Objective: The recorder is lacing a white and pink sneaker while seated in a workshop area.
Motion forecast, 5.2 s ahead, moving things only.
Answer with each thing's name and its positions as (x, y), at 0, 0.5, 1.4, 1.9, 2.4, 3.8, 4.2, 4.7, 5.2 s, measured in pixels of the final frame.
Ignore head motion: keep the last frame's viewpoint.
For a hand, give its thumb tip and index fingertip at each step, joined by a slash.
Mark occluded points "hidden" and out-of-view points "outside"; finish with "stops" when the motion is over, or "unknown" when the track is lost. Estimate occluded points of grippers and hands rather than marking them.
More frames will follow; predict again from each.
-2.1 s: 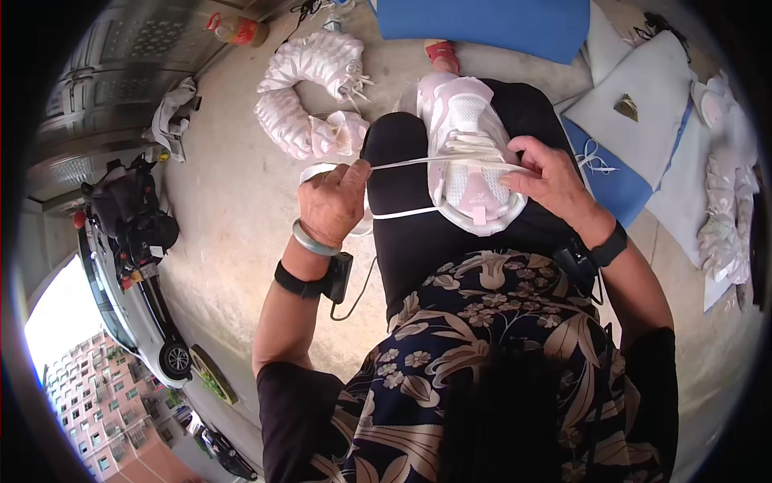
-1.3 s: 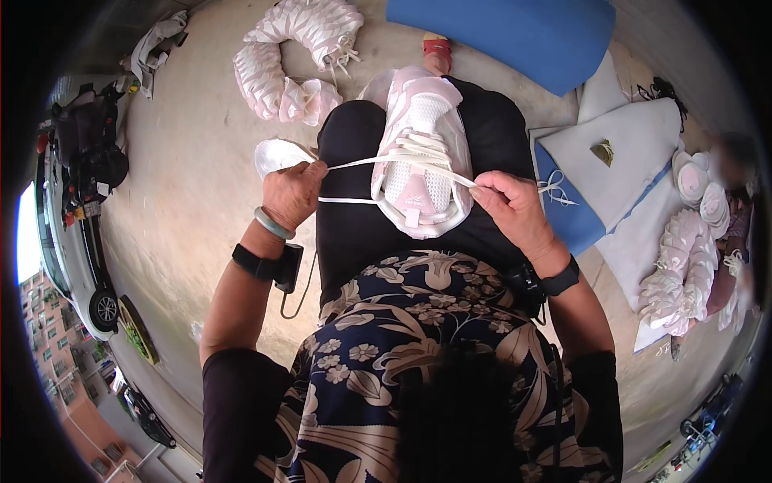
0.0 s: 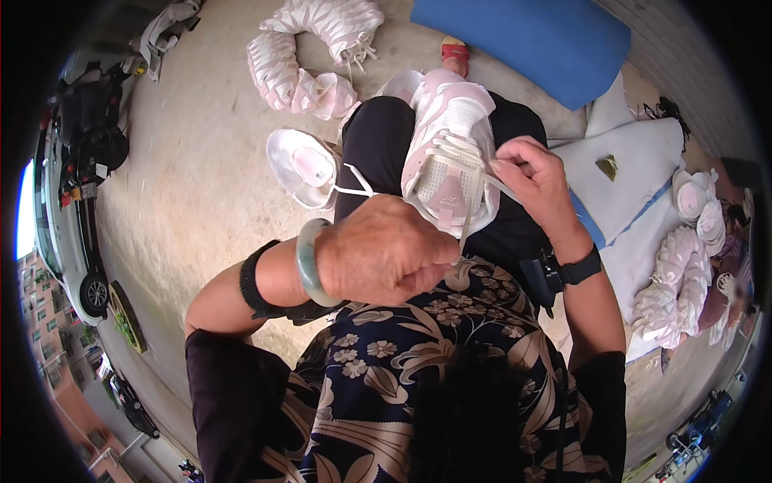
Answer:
white and pink sneaker upper: (454, 151) (446, 152) (466, 155) (460, 155) (467, 155) (467, 150) (472, 143) (477, 145) (441, 147)
white shoelace: (458, 155) (447, 148) (464, 156) (459, 160) (466, 159) (531, 200) (542, 195) (472, 150) (436, 155)
left hand: (443, 264)/(438, 261) (443, 269)/(435, 266) (335, 169)/(330, 166) (289, 176)/(288, 174) (272, 132)/(275, 126) (507, 183)/(520, 177) (521, 193)/(544, 183) outside (103, 69)/(104, 71)
right hand: (499, 161)/(502, 160) (470, 160)/(469, 156) (622, 178)/(629, 188) (597, 251)/(597, 246) (563, 209)/(560, 198) (531, 257)/(525, 267) (540, 245)/(535, 251) (540, 216)/(540, 220) (563, 208)/(559, 213)

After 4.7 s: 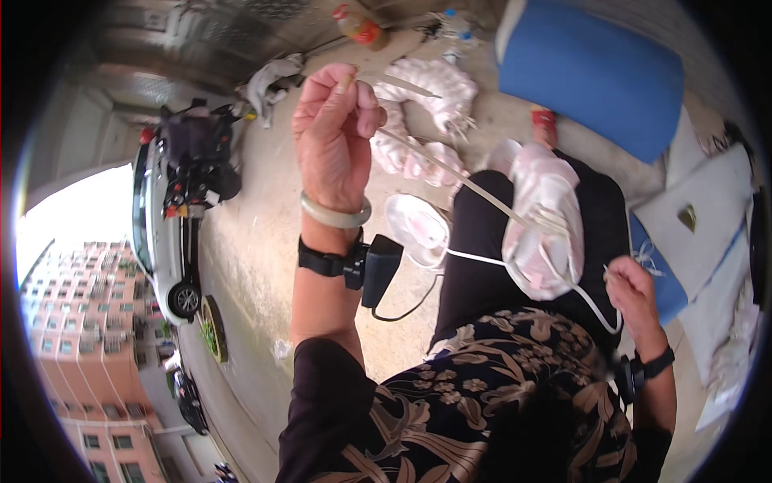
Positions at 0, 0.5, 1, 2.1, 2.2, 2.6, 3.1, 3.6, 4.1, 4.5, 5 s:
white and pink sneaker upper: (544, 220) (518, 223) (540, 218) (546, 223) stops
white shoelace: (540, 225) (514, 229) (543, 219) (552, 223) (552, 223) (549, 219) (548, 218) (555, 227) (549, 220) (545, 227) (544, 231)
left hand: (345, 82)/(352, 68) (242, 130)/(244, 132) (405, 158)/(418, 152) (527, 240)/(530, 234) (528, 239)/(535, 233) (529, 238)/(535, 233) (529, 239)/(536, 233) (532, 235)/(535, 225) (528, 233)/(529, 222) (524, 235)/(519, 228) (507, 238)/(503, 231)
right hand: (610, 275)/(609, 280) (632, 266)/(629, 271) (725, 235)/(723, 230) (581, 248)/(573, 241) (568, 252)/(563, 242) (557, 246)/(558, 235) (556, 239)/(558, 240) (604, 258)/(607, 246) (568, 240)/(568, 243) (578, 252)/(581, 248) (637, 245)/(638, 246)

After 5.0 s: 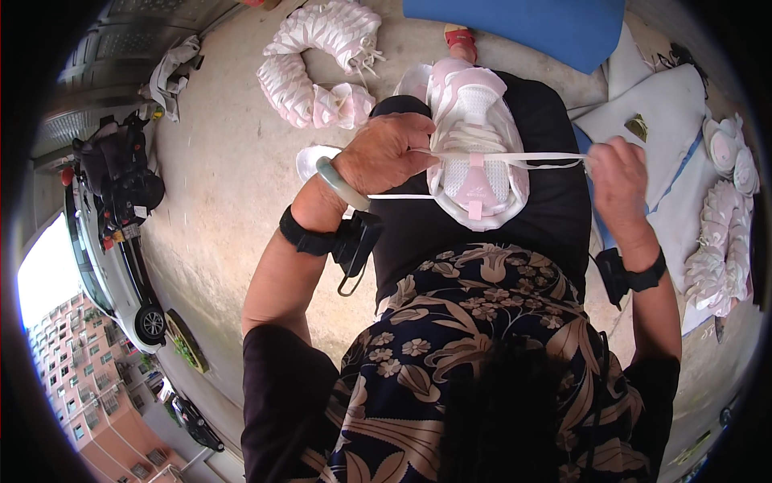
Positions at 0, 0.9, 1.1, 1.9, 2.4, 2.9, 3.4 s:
white shoelace: (478, 152) (497, 155) (482, 140) (474, 136) (473, 136) (468, 136) (475, 139)
left hand: (434, 168)/(427, 161) (523, 97)/(522, 112) (493, 70)/(499, 92) (465, 65)/(478, 88) (461, 65)/(473, 85) (470, 69)/(482, 84) (448, 147)/(451, 138)
right hand: (596, 156)/(597, 157) (658, 159)/(651, 145) (591, 158)/(583, 131) (507, 155)/(502, 150) (505, 155)/(503, 151) (497, 157)/(496, 151) (500, 161)/(502, 156)

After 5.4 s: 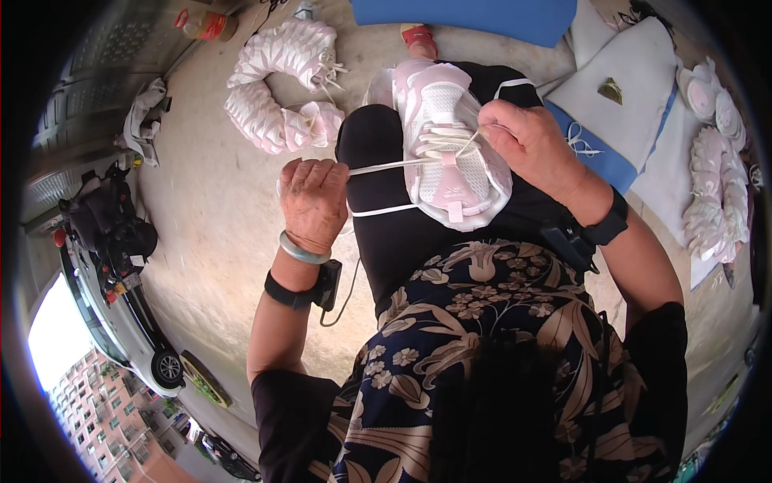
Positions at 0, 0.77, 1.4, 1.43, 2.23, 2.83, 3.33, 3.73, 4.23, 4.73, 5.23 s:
left hand: (343, 176)/(346, 167) (396, 166)/(405, 151) (421, 171)/(425, 156) (423, 171)/(427, 155) (437, 161)/(434, 159) (408, 164)/(400, 175) (417, 156)/(406, 176) (413, 163)/(398, 184) (409, 175)/(411, 167) (408, 162)/(413, 152) (383, 172)/(387, 155)
right hand: (486, 129)/(490, 125) (485, 145)/(478, 140) (477, 159)/(469, 149) (478, 159)/(470, 148) (471, 148)/(480, 143) (482, 135)/(487, 127) (527, 163)/(529, 162) (539, 163)/(537, 156) (500, 194)/(506, 152) (499, 178)/(505, 141) (541, 161)/(536, 144)

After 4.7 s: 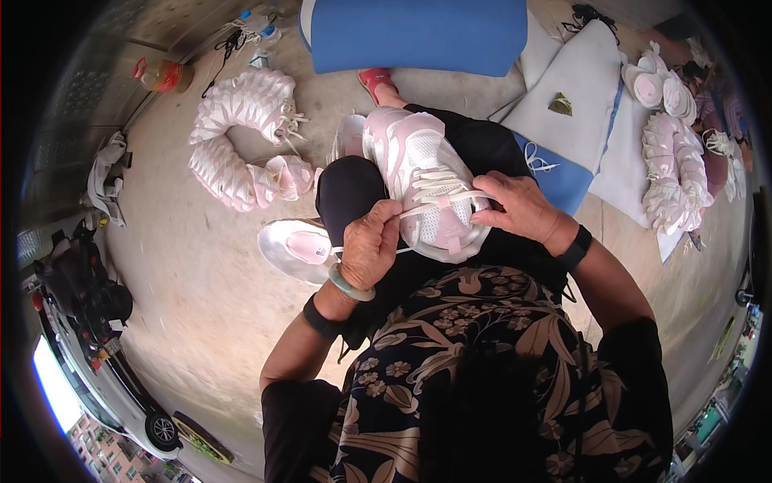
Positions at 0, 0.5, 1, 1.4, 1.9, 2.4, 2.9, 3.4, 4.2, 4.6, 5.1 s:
left hand: (394, 218)/(398, 209) (373, 230)/(377, 216) (276, 260)/(279, 253) (176, 245)/(176, 246) (385, 222)/(392, 231) (387, 210)/(392, 222) (385, 212)/(387, 216) (379, 218)/(382, 223) (391, 221)/(395, 229) (393, 212)/(397, 224) (399, 211)/(401, 217)
right hand: (477, 220)/(478, 185) (513, 200)/(507, 187) (615, 173)/(612, 165) (639, 142)/(635, 141) (501, 186)/(498, 206) (483, 189)/(478, 193) (480, 191)/(476, 195) (474, 193)/(480, 191) (479, 195)/(478, 190) (478, 201)/(478, 196) (440, 231)/(429, 213)

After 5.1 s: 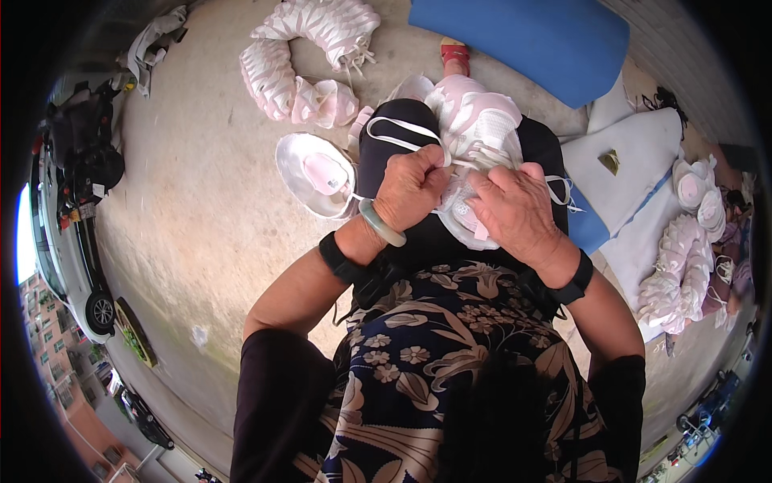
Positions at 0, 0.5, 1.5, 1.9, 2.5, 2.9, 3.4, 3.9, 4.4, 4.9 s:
white and pink sneaker upper: (478, 157) (478, 157) (479, 164) (479, 169) (483, 168) (486, 169) (484, 168) (490, 169) (481, 163) (482, 161)
white shoelace: (480, 159) (475, 152) (486, 155) (482, 162) (483, 170) (491, 172) (490, 172) (493, 174) (500, 168) (507, 169)
left hand: (443, 169)/(443, 176) (461, 180)/(455, 161) (448, 183)/(454, 166) (446, 180)/(453, 153) (452, 183)/(448, 148) (456, 171)/(462, 157) (441, 174)/(452, 166) (457, 179)/(472, 169) (494, 202)/(502, 192) (500, 201)/(502, 193)
right hand: (476, 205)/(475, 182) (478, 200)/(482, 173) (458, 184)/(465, 179) (483, 203)/(484, 204) (576, 269)/(577, 264) (525, 234)/(532, 220) (529, 238)/(535, 237) (542, 240)/(542, 240) (506, 212)/(517, 183) (517, 207)/(521, 184)

